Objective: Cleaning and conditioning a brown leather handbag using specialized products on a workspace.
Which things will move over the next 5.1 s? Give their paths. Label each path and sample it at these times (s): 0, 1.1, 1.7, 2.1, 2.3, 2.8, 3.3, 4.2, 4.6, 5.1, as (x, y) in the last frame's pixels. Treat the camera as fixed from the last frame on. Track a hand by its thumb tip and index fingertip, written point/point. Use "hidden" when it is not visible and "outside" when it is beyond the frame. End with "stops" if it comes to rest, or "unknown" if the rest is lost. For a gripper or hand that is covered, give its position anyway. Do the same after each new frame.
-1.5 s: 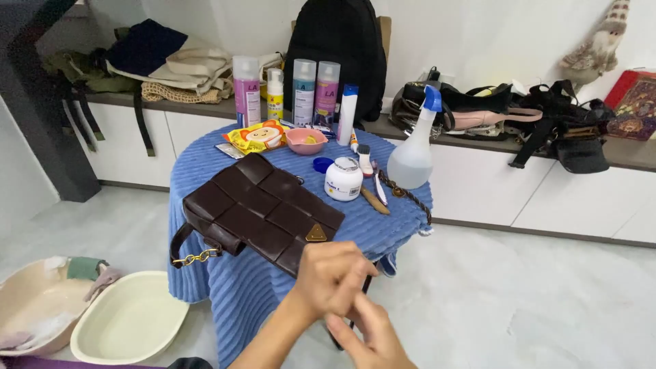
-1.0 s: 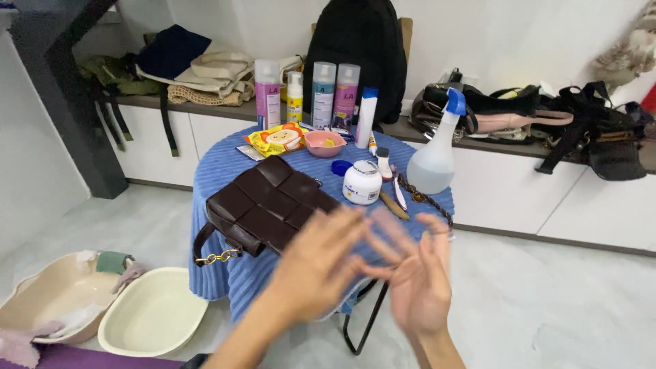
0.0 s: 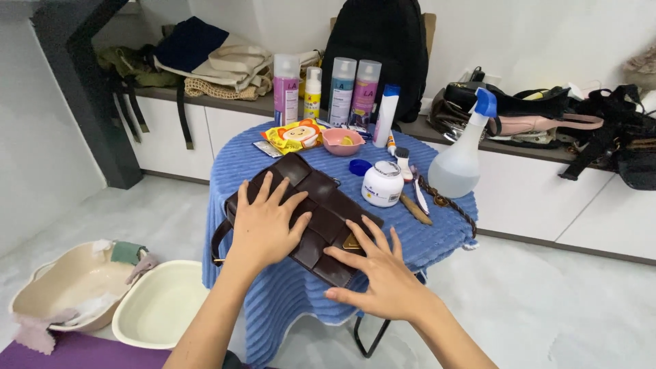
left hand: (307, 216)/(300, 194) (315, 225)/(302, 197) stops
right hand: (326, 295)/(327, 255) (335, 253)/(335, 249) (337, 253)/(333, 248) (336, 255)/(334, 250) (333, 257)/(334, 250) (327, 253)/(336, 249) (350, 232)/(338, 212) (342, 301)/(333, 256) (353, 270)/(346, 253) (360, 268)/(357, 237)

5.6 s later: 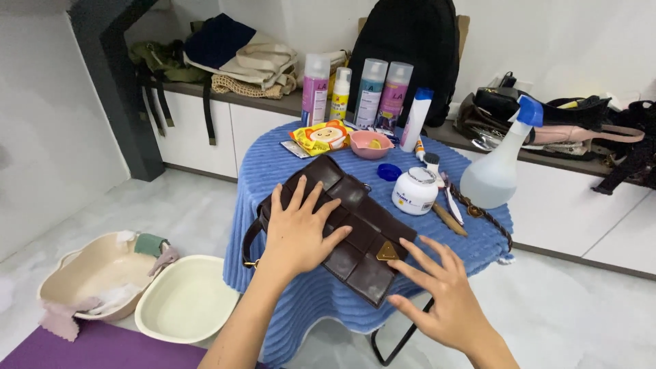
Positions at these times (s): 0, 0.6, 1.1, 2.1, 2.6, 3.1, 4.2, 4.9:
left hand: (349, 230)/(335, 202) (348, 229)/(334, 202) (349, 230)/(335, 203) (350, 229)/(337, 201) (350, 228)/(338, 200) (350, 229)/(338, 201) (407, 301)/(378, 240) (369, 208)/(350, 174)
right hand: (388, 299)/(389, 265) (386, 309)/(395, 266) (381, 314)/(390, 266) (391, 327)/(374, 274) (368, 298)/(369, 244) (394, 250)/(390, 228) (388, 245)/(390, 219) (394, 245)/(392, 220)

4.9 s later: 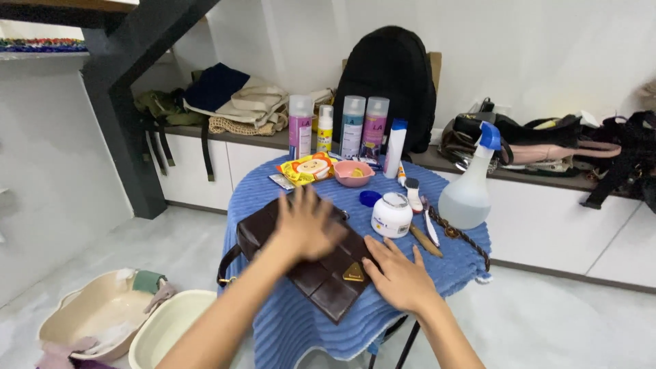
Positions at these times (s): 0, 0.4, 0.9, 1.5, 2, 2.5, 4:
left hand: (343, 229)/(327, 199) (333, 233)/(319, 202) (293, 233)/(284, 201) (359, 272)/(358, 247) (381, 288)/(380, 253) (353, 251)/(350, 230) (319, 232)/(310, 206)
right hand: (367, 263)/(368, 240) (369, 263)/(369, 241) (370, 264)/(370, 243) (386, 245)/(369, 242) (379, 245)/(371, 240) (354, 256)/(372, 236) (352, 270)/(367, 245)

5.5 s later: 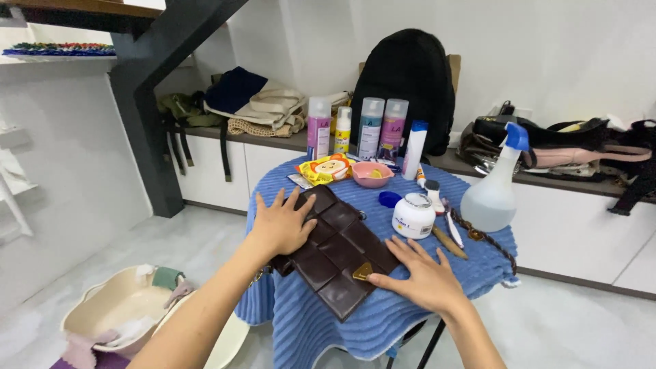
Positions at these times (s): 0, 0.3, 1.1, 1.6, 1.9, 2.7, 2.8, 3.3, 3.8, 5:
brown leather handbag: (331, 248) (331, 248) (331, 248) (331, 248) (331, 248) (318, 248) stops
left hand: (313, 222)/(310, 197) (311, 220)/(319, 211) (280, 185)/(268, 160) (226, 214)/(223, 217) (291, 246)/(278, 203) (274, 211)/(280, 205) (273, 209)/(280, 204) (273, 211)/(280, 204) (272, 213)/(278, 206) (269, 209)/(275, 205)
right hand: (369, 281)/(388, 247) (367, 274)/(389, 244) (368, 273)/(389, 244) (367, 275)/(388, 246) (369, 282)/(387, 248) (294, 233)/(295, 220) (294, 230)/(294, 218) (292, 230)/(300, 226) (292, 228)/(302, 225) (266, 238)/(265, 222)

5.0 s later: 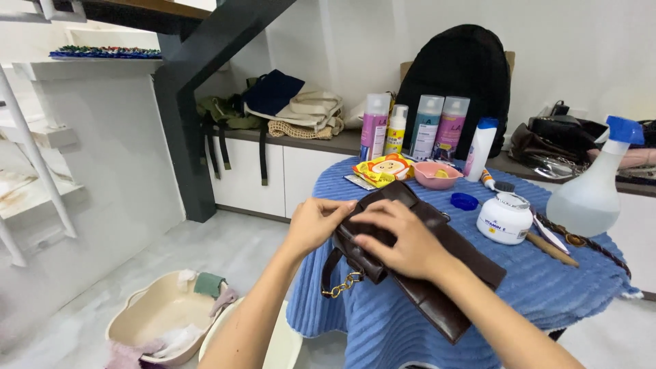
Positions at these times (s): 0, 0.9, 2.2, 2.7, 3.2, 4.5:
brown leather handbag: (412, 256) (413, 254) (424, 222) (415, 197) (412, 198) (433, 207)
left hand: (350, 210)/(353, 207) (352, 206)/(348, 213) (394, 242)/(439, 231) (424, 214)/(392, 181) (412, 231)/(386, 199) (403, 235)/(394, 216)
right hand: (358, 242)/(353, 225) (432, 203)/(430, 213) (491, 225)/(482, 226) (486, 225)/(476, 219) (491, 216)/(509, 205) (491, 215)/(515, 217)

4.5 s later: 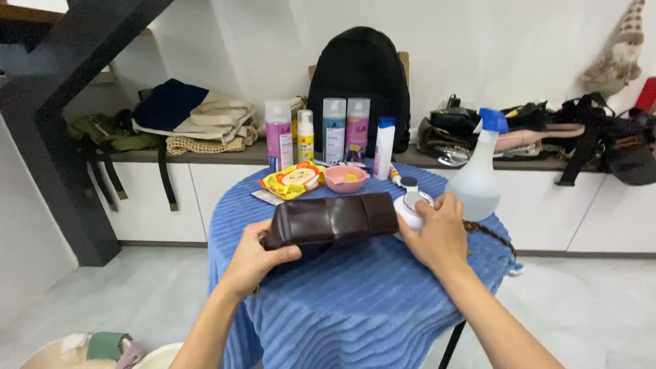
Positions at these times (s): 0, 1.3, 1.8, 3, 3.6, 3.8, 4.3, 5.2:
brown leather handbag: (334, 221) (331, 223) (330, 224) (328, 226) (320, 220) (320, 219) (319, 220) (323, 229)
left hand: (307, 255)/(299, 235) (302, 257)/(298, 234) (302, 257)/(297, 233) (303, 260)/(296, 237) (291, 246)/(291, 228) (291, 245)/(290, 229) (294, 252)/(292, 233) (303, 268)/(297, 240)
right hand: (396, 218)/(418, 216) (414, 213)/(422, 205) (412, 221)/(414, 208) (362, 237)/(385, 186) (348, 251)/(368, 199) (340, 257)/(359, 200) (346, 243)/(369, 192) (351, 247)/(361, 193)

